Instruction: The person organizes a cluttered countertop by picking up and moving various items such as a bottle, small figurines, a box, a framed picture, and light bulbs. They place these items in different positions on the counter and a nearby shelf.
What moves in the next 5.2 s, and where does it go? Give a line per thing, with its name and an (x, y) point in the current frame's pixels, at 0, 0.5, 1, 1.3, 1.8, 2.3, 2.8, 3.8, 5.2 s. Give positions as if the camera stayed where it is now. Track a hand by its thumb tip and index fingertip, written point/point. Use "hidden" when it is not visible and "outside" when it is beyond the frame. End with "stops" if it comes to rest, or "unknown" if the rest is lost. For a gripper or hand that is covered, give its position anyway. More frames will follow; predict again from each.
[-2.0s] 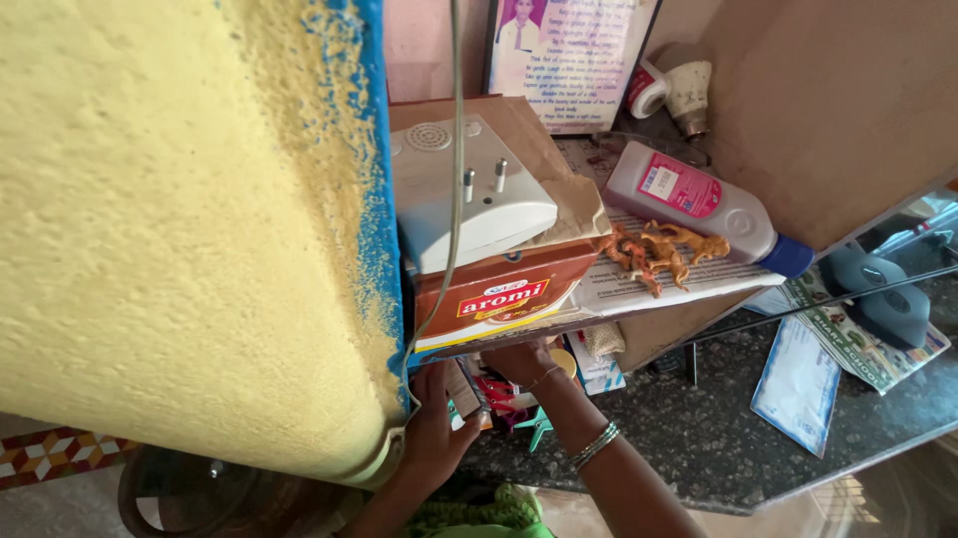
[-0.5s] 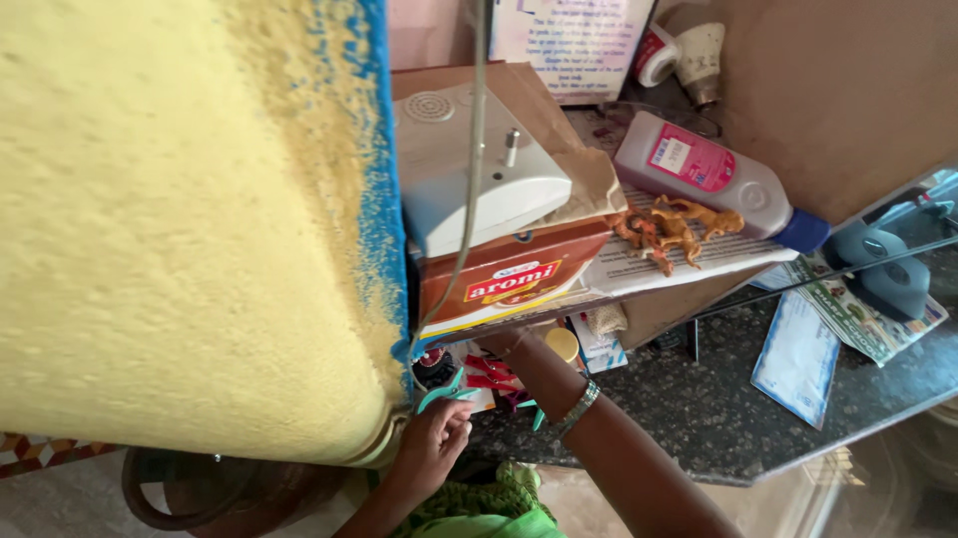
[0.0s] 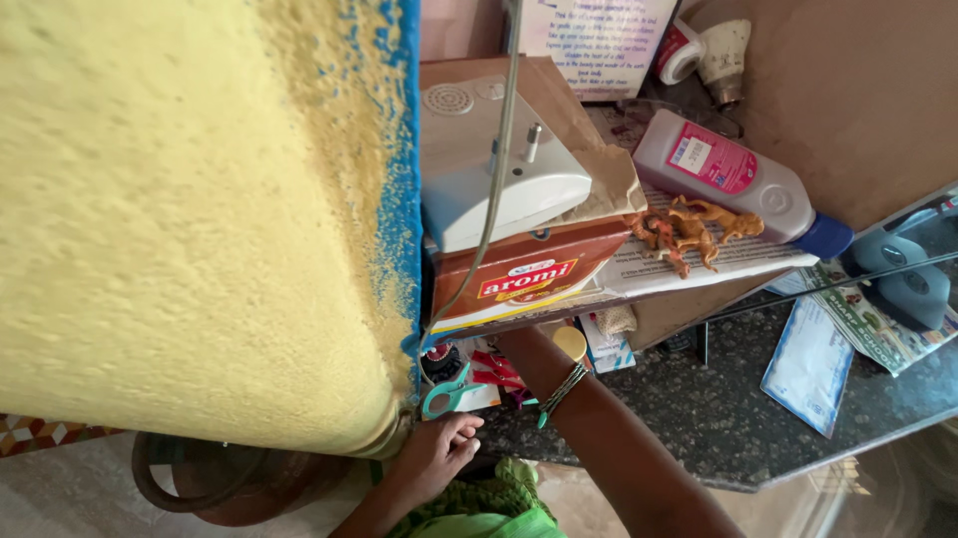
plastic bottle with pink label and blue cap: (737, 179) (737, 179) (737, 179) (737, 179) (737, 179) (743, 189) (858, 267) (797, 406) (790, 374)
left hand: (477, 446)/(477, 424) (473, 446)/(473, 421) (472, 443)/(473, 411) (485, 456)/(488, 427) (564, 461)/(575, 432) (632, 452)/(650, 422) (643, 442)/(661, 413) (598, 521)/(611, 481) (544, 439)/(552, 408)
right hand: (457, 299)/(447, 282) (458, 303)/(449, 289) (462, 322)/(453, 311) (491, 387)/(485, 355) (639, 412)/(665, 373) (789, 291)/(840, 226) (883, 382)/outside (823, 411)/(837, 386) (520, 307)/(583, 127)

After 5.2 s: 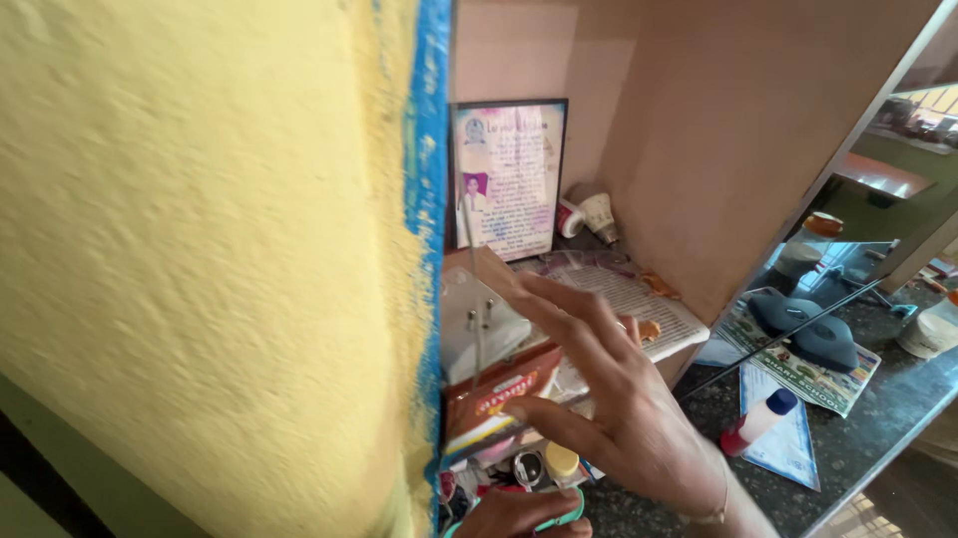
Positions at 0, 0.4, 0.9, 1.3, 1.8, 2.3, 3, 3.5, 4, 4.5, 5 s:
white plug-in device: (479, 321) (484, 338) (751, 461) outside (804, 455) (801, 410) (819, 413) stops
brown paper envelope: (482, 269) (482, 269) (482, 269) (482, 269) (482, 269) (482, 269) (482, 269) (482, 269) (727, 435) outside outside
left hand: (578, 536)/(574, 504) outside/(575, 508) outside outside outside outside (707, 498)/(701, 473) (596, 521)/(601, 501) (583, 525)/(621, 500) outside/(683, 509) (677, 520)/(681, 509)
right hand: (521, 410)/(524, 303) (502, 391)/(479, 332) (764, 512)/(786, 478) outside (802, 484)/(795, 456) (825, 443)/(807, 409) (713, 470)/(716, 445) (620, 337)/(604, 297) (815, 395)/(793, 383) outside outside

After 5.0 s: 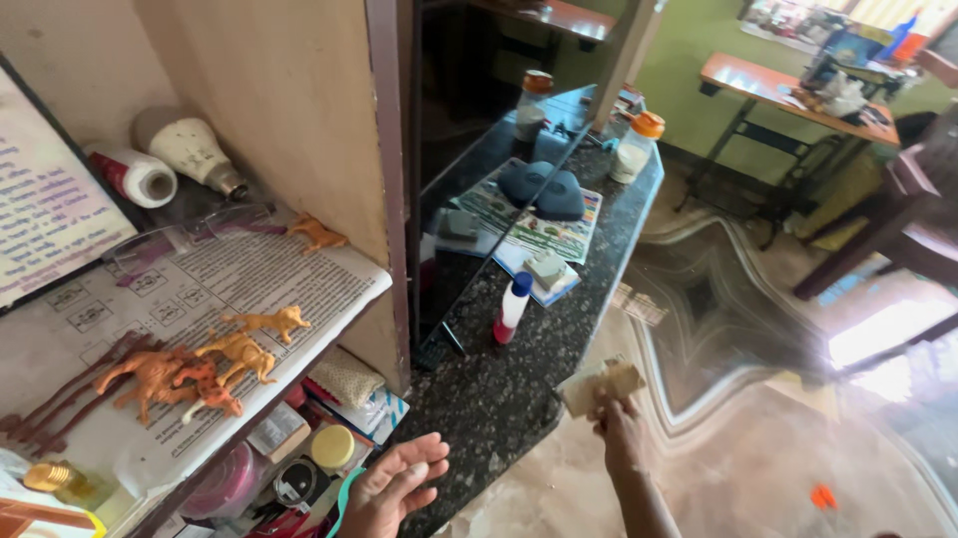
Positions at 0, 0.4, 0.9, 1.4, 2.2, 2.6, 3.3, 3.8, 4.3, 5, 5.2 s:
brown paper envelope: (602, 387) (535, 269) (521, 288) stops
small gold-capped bottle: (63, 483) (63, 483) (63, 483) (109, 470) (188, 448) (466, 446) (450, 350) (428, 357) stops
yellow toy lioness: (271, 321) (271, 321) (271, 321) (271, 321) (271, 321) (271, 321) (271, 321) (271, 321) (271, 321) (470, 415) (466, 372)
left hand: (421, 466)/(430, 444) (345, 470)/(362, 450) (345, 473)/(345, 446) outside/(238, 534) outside outside/(330, 503) (358, 516)/(340, 462) (349, 531)/(331, 475) outside/(268, 534) outside/(328, 526) outside/(348, 511)
right hand: (603, 393)/(595, 395) (546, 287)/(546, 290) (510, 373)/(509, 361) (267, 479)/(258, 447) (159, 509)/(162, 462) (463, 437)/(457, 429) (453, 361)/(458, 342) (382, 433)/(389, 406) (229, 340)/(220, 285) (473, 421)/(481, 405) (464, 385)/(474, 359)

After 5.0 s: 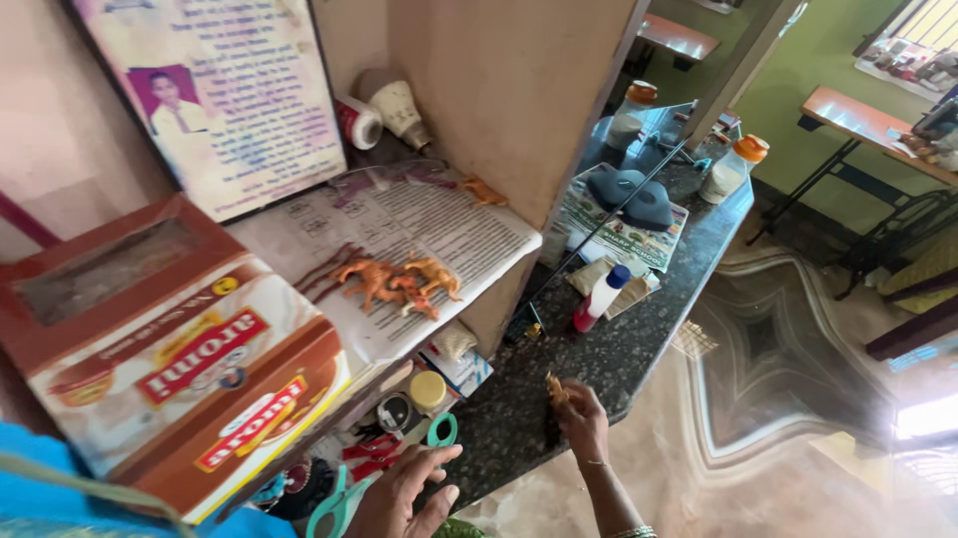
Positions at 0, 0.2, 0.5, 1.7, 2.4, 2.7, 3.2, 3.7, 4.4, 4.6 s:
yellow toy lioness: (555, 390) (568, 343) stops
brown toy lion: (484, 191) (484, 191) (484, 191) (484, 191) (458, 182) (489, 213) (580, 378) (558, 346) stops
orange spotted toy animal: (412, 294) (412, 294) (412, 294) (412, 294) (412, 294) (412, 294) (412, 294) (412, 294) (412, 278) (510, 260)
left hand: (452, 488)/(456, 445) (478, 478)/(479, 434) (480, 463)/(477, 418) (501, 470)/(499, 432) (452, 473)/(448, 426) (447, 473)/(443, 432) (502, 464)/(500, 429) (498, 463)/(494, 424) (437, 459)/(431, 413) (444, 444)/(440, 405)
right hand: (560, 395)/(567, 382) (568, 356)/(580, 334) (515, 314)/(519, 269) (594, 383)/(595, 354) (479, 201)/(458, 165) (499, 222)/(486, 205) (588, 379)/(585, 371) (596, 333)/(591, 321) (429, 312)/(412, 285) (519, 294)/(517, 272)

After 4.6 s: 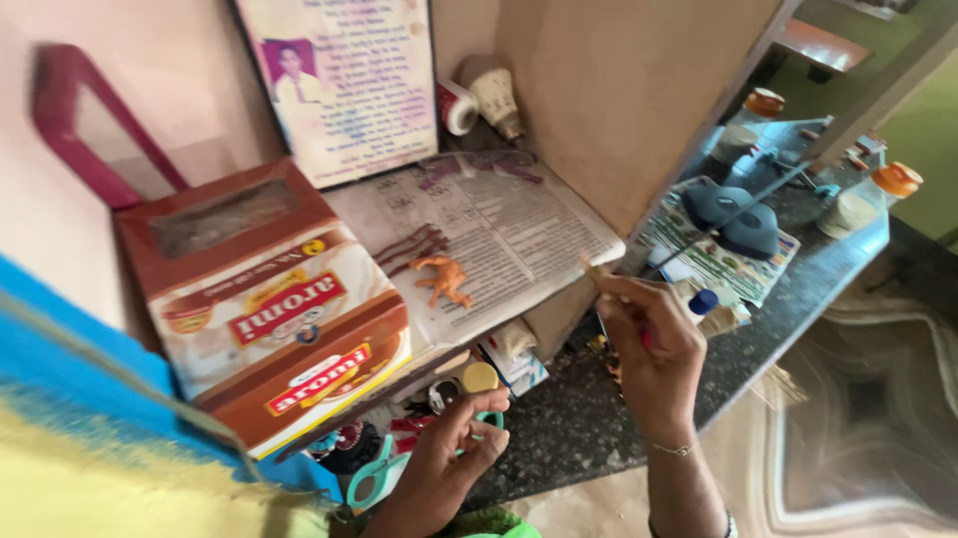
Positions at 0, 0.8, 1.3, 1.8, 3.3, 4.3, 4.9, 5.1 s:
orange spotted toy animal: (596, 272) (645, 371) stops
orange toy camel: (445, 278) (445, 278) (445, 278) (467, 287) (633, 374) stops
brown toy fence: (409, 250) (409, 250) (409, 250) (409, 250) (409, 250) (409, 250) (409, 247) (450, 286)
left hand: (503, 440)/(504, 401) (537, 456)/(543, 435) (513, 445)/(521, 426) (475, 445)/(489, 421) (577, 496)/(581, 492) (562, 492)/(562, 465) (444, 465)/(452, 437) (448, 461)/(455, 437)
right hand: (605, 308)/(607, 286) (645, 395)/(657, 367) (607, 321)/(605, 301) (472, 338)/(460, 282) (674, 405)/(678, 384) (612, 407)/(606, 388) (402, 293)/(387, 234) (458, 331)/(453, 267)

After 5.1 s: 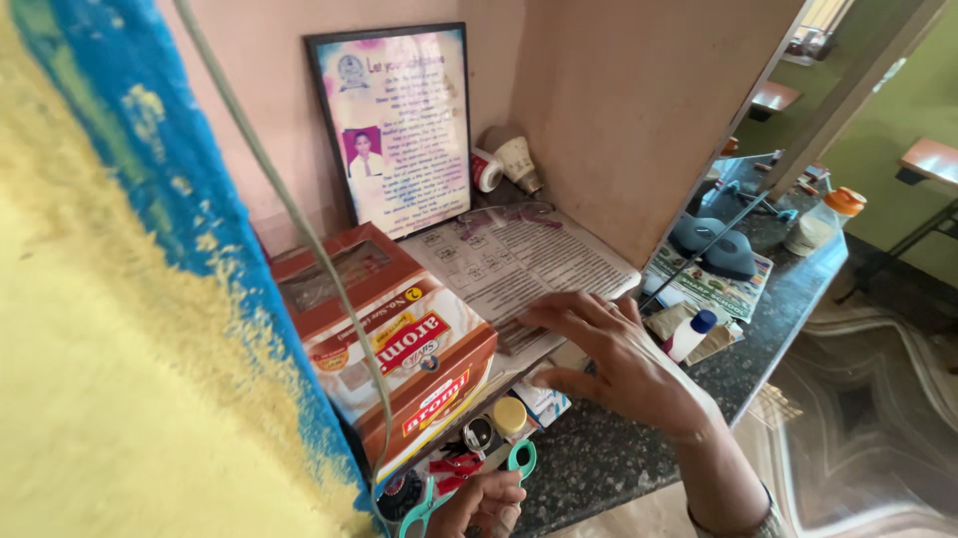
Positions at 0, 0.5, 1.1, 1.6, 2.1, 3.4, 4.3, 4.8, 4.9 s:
brown toy fence: (516, 332) (633, 467) (682, 426) (685, 429) (689, 431) (689, 431) hidden hidden hidden
purple eyeglasses: (509, 220) (509, 220) (509, 220) (509, 220) (499, 231) (637, 449) hidden hidden hidden
left hand: (512, 504)/(515, 479) outside/(549, 519) outside/(569, 520) (531, 506)/(529, 479) (510, 500)/(505, 474) outside/(582, 520) (559, 524)/(562, 494) (505, 534)/(498, 506) outside/(479, 517)
right hand: (537, 369)/(524, 314) (646, 474)/(643, 467) (684, 448)/(687, 437) (618, 295)/(617, 275) (540, 243)/(534, 221) (650, 464)/(658, 459) (646, 396)/(644, 379) (515, 328)/(502, 301) (454, 297)/(434, 269)

